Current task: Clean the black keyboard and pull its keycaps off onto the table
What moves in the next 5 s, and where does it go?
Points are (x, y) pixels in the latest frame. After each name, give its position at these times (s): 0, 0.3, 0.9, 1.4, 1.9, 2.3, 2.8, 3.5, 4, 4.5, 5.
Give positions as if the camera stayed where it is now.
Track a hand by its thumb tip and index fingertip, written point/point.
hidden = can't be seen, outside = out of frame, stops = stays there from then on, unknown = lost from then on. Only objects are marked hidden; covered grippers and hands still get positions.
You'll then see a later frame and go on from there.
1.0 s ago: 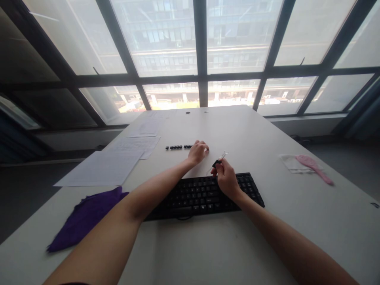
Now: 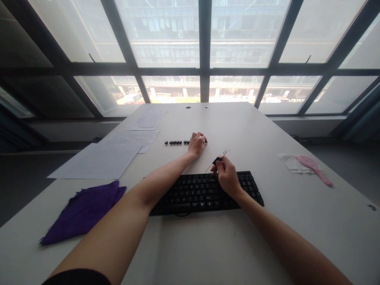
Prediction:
black keycap: hidden hidden hidden (213, 174) (215, 171) (216, 169) (215, 169) (211, 163) (211, 145) (209, 142) (208, 142)
left hand: (206, 143)/(207, 142) (205, 141)/(207, 137) (210, 168)/(216, 170) (216, 177)/(216, 175) (215, 173)/(218, 166) (216, 171)/(221, 170) (214, 171)/(219, 170) (213, 163)/(215, 160) (212, 147)/(213, 148) (209, 143)/(210, 142) (208, 143)/(209, 141)
right hand: (217, 160)/(216, 165) (221, 159)/(219, 162) (219, 162)/(218, 166) (217, 166)/(216, 171) (222, 160)/(221, 164) (223, 159)/(222, 162) (222, 160)/(221, 161) (224, 158)/(223, 161) (223, 158)/(222, 161) (222, 158)/(220, 163) (221, 158)/(220, 163)

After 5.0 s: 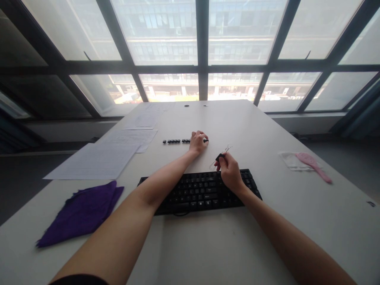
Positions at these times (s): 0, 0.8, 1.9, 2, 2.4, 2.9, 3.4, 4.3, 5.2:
wire keycap puller with black handle: (220, 157) (223, 156) (225, 163) (226, 161) (230, 158) stops
black keycap: hidden hidden hidden (222, 171) (222, 168) (224, 167) (211, 154) (212, 141) (213, 140)
left hand: (207, 142)/(208, 140) (202, 154)/(209, 153) (221, 175)/(221, 173) (222, 173)/(223, 171) (219, 170)/(223, 167) (221, 169)/(226, 168) (211, 156)/(213, 154) (212, 141)/(214, 140) (219, 166)/(225, 168)
right hand: (220, 157)/(218, 162) (223, 155)/(221, 158) (225, 163)/(223, 168) (226, 162)/(225, 167) (229, 158)/(228, 161) (230, 157)/(229, 161) (229, 157)/(228, 161) (228, 158)/(226, 163) (230, 160)/(228, 163)

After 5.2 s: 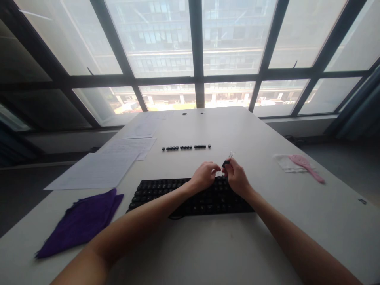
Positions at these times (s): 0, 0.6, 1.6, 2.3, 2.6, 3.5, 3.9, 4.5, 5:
wire keycap puller with black handle: (226, 163) (219, 171) (229, 163) (231, 161) (230, 161) stops
black keycap: hidden hidden (222, 172) (222, 170) (215, 158) (213, 145) stops
left hand: (216, 171)/(221, 172) (215, 176)/(219, 179) (221, 175)/(224, 168) (220, 171)/(224, 170) (216, 160)/(217, 158) (213, 146)/(213, 144) (211, 146)/(210, 145) (211, 146)/(210, 143) (213, 147)/(213, 145)
right hand: (226, 164)/(224, 167) (221, 173)/(220, 176) (225, 165)/(226, 167) (228, 163)/(229, 166) (227, 163)/(228, 165) (226, 164)/(227, 168) stops

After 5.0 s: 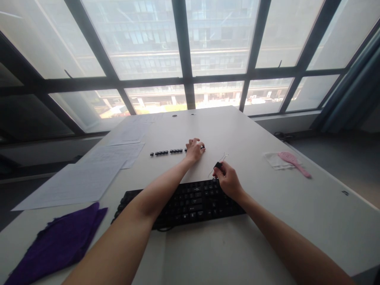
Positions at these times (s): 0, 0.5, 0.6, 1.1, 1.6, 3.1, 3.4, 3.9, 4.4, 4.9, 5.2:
black keycap: hidden hidden hidden hidden (214, 179) (208, 150) stops
left hand: (204, 149)/(204, 147) (201, 147)/(203, 143) (201, 151)/(204, 149) (212, 183)/(216, 181) (216, 181)/(217, 180) (210, 149)/(209, 148) (209, 149)/(207, 146) (208, 149)/(205, 147) (204, 144)/(201, 140) (156, 177)/(158, 175) (126, 204)/(132, 200)

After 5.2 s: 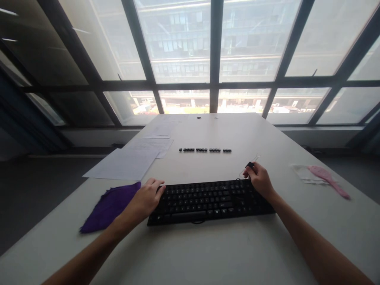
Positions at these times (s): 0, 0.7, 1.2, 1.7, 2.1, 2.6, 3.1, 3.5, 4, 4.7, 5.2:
wire keycap puller with black handle: (249, 165) (201, 164) (173, 178) (171, 186) (176, 181) (176, 181) (179, 177) (179, 174) (185, 169) stops
black keyboard: (209, 199) (225, 197) (231, 196) stops
black keycap: hidden hidden hidden hidden hidden (171, 190) (171, 187) (170, 186) (170, 173) (178, 153) (178, 153)
left hand: (165, 186)/(167, 184) (167, 187)/(173, 187) (169, 192)/(175, 190) (171, 193)/(174, 194) (175, 191)/(177, 190) (175, 190)/(176, 190) (175, 188)/(175, 186) (173, 188)/(174, 183) (173, 175)/(174, 172) (180, 154)/(179, 150) (180, 155)/(179, 150)
right hand: (246, 167)/(247, 171) (199, 168)/(200, 170) (173, 183)/(175, 187) (173, 190)/(173, 194) (176, 185)/(176, 189) (177, 185)/(176, 190) (178, 181)/(176, 186) (177, 177)/(177, 179) (182, 171)/(182, 172) (181, 173)/(182, 176) (180, 173)/(181, 176)

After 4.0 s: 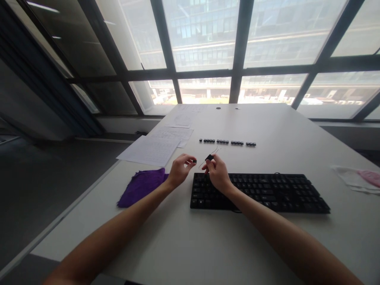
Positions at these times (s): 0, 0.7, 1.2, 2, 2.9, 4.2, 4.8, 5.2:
wire keycap puller with black handle: (209, 158) (208, 159) (207, 160) (204, 166) (199, 174) (207, 164) (212, 161) (212, 160)
black keycap: (194, 161) (199, 142) stops
black keycap: hidden hidden hidden hidden hidden (203, 174) (205, 173) (197, 159)
left hand: (196, 163)/(197, 160) (200, 144)/(199, 139) (200, 144)/(200, 140) (198, 167)/(203, 167) (199, 181)/(202, 182) (202, 176)/(204, 171) (201, 175)/(205, 174) (198, 161)/(199, 160)
right hand: (206, 160)/(206, 162) (205, 162)/(205, 165) (204, 162)/(205, 165) (204, 169)/(205, 173) (202, 177)/(201, 180) (207, 167)/(206, 170) (209, 162)/(210, 167) (209, 162)/(210, 166)

